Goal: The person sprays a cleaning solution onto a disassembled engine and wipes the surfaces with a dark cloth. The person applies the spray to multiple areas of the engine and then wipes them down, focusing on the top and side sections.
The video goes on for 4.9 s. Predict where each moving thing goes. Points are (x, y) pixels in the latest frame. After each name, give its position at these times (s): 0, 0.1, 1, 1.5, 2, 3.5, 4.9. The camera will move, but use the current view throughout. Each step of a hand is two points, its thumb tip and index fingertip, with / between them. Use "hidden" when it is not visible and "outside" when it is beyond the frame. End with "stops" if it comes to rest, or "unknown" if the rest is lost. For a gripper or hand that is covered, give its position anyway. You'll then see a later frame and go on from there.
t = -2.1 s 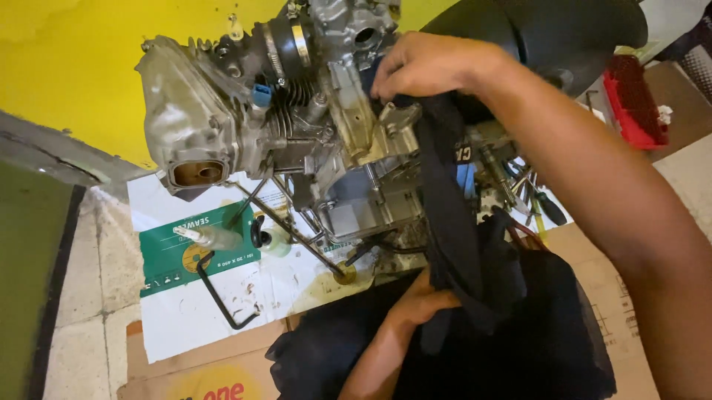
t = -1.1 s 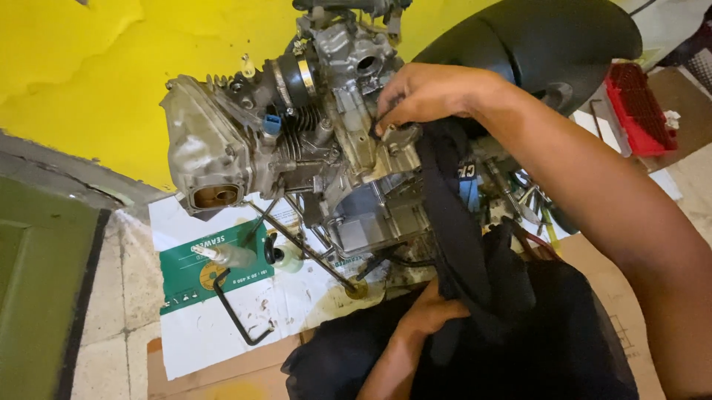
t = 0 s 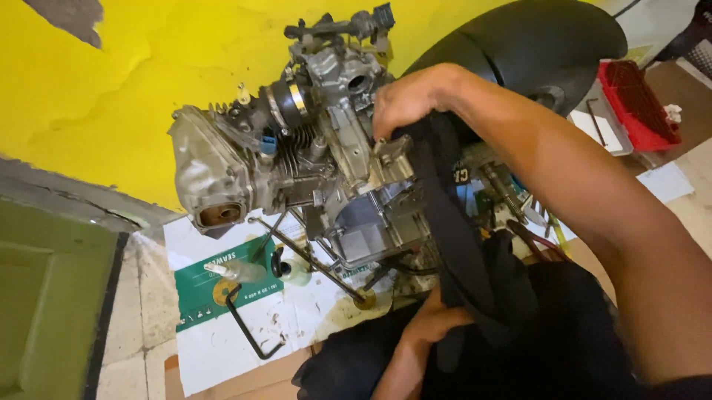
dark navy cloth: (456, 233) (457, 232) (459, 232) (460, 240) (467, 239) (465, 234) (460, 288)
left hand: (476, 309)/(473, 258) (477, 310)/(476, 262) (479, 311)/(480, 271) (483, 318)/(490, 277) (486, 322)/(497, 285) (487, 323)/(496, 284) (377, 372)/(400, 350)
right hand: (376, 135)/(382, 137) (379, 134)/(380, 137) (364, 108)/(387, 106) (389, 136)/(390, 138) (372, 109)/(382, 125) (412, 100)/(446, 125) (474, 192)/(477, 170)

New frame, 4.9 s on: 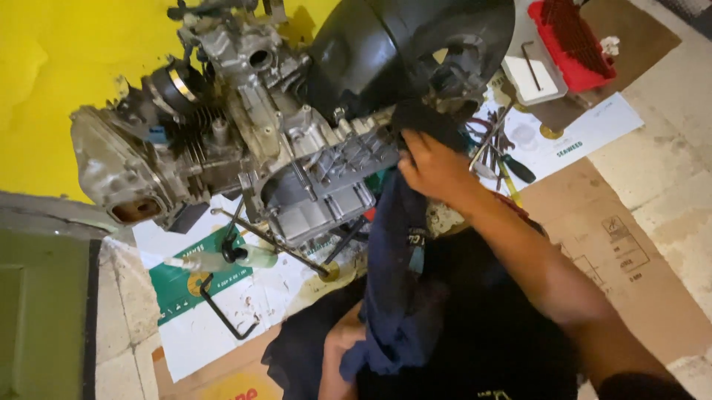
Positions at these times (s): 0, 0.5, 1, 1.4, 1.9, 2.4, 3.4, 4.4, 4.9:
dark navy cloth: (400, 250) (401, 248) (419, 233) (412, 228) (407, 226) (410, 220) (403, 234) (460, 242) (445, 250)
left hand: (333, 337)/(357, 315) (355, 343)/(382, 302) (381, 338)/(399, 293) (380, 341)/(392, 293) (380, 339)/(400, 298) (380, 340)/(396, 296) (387, 339)/(405, 301) (444, 352)/(444, 335) outside/(447, 370)
right hand: (402, 154)/(403, 131) (393, 151)/(394, 112) (430, 110)/(431, 102) (411, 106)/(417, 105) (427, 112)/(414, 100) (439, 71)/(415, 56) (417, 120)/(420, 86) (451, 78)/(443, 82) (400, 92)/(410, 55)

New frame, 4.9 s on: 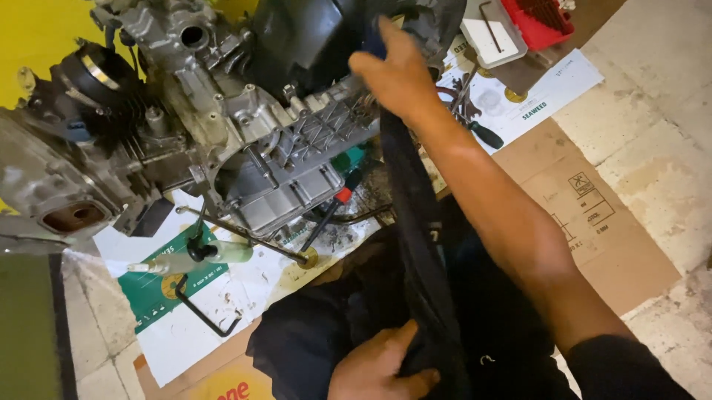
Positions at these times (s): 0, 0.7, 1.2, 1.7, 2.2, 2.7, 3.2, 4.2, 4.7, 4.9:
dark navy cloth: (418, 222) (413, 238) (420, 249) (430, 218) (435, 216) (431, 209) (435, 213) (431, 194) (443, 179) (441, 181)
left hand: (433, 371)/(432, 341) (434, 302)/(415, 303) (429, 334)/(421, 321) (424, 283)/(420, 272) (423, 279)/(420, 263) (422, 279)/(419, 260) (423, 282)/(422, 268) (440, 263)/(429, 243) (440, 258)/(424, 235) (445, 254)/(434, 231)
right hand: (356, 61)/(363, 21) (385, 131)/(377, 127) (473, 146)/(466, 140) (437, 104)/(436, 104) (436, 108)/(434, 104) (440, 109)/(436, 109) (441, 116)/(435, 108) (416, 108)/(406, 46) (438, 87)/(416, 45) (430, 87)/(410, 41)

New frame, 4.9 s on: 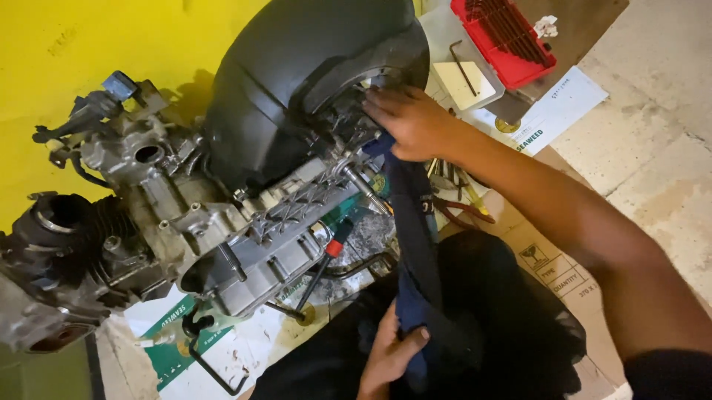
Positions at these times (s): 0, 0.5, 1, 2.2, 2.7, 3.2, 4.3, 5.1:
dark navy cloth: (416, 244) (403, 250) (406, 246) (384, 258) (378, 256) (367, 258) (398, 228) (400, 218)
left hand: (426, 325)/(418, 292) (424, 337)/(418, 296) (421, 338)/(414, 296) (428, 342)/(422, 306) (425, 335)/(415, 306) (429, 326)/(423, 298) (426, 328)/(423, 308) (427, 326)/(425, 312)
right hand: (396, 146)/(367, 107) (361, 168)/(355, 123) (367, 154)/(359, 121) (345, 180)/(329, 165) (345, 182)/(330, 159) (339, 207)/(325, 179) (349, 112)/(354, 109) (356, 110)/(355, 102)

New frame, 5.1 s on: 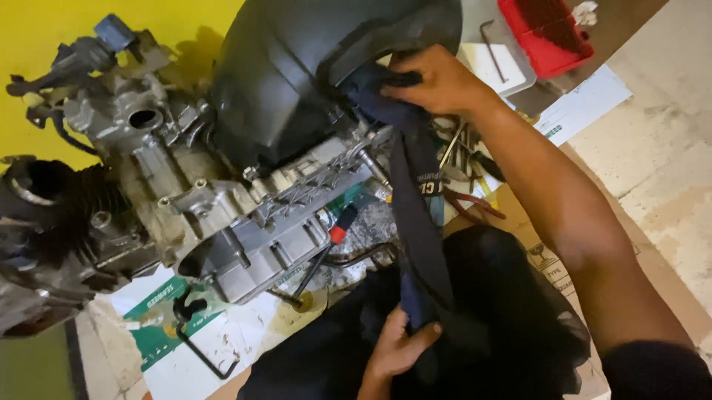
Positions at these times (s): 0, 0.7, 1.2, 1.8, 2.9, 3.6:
dark navy cloth: (416, 211) (429, 223) (433, 216) (427, 218) (443, 219) (439, 224)
left hand: (435, 324)/(432, 309) (445, 321)/(442, 297) (452, 313)/(450, 295) (447, 311)/(447, 295) (458, 309)/(456, 291) (460, 315)/(453, 297)
right hand: (380, 91)/(378, 82) (384, 127)/(374, 113) (365, 98)/(385, 120) (362, 102)/(405, 111) (391, 153)/(394, 88) (417, 89)/(412, 77)

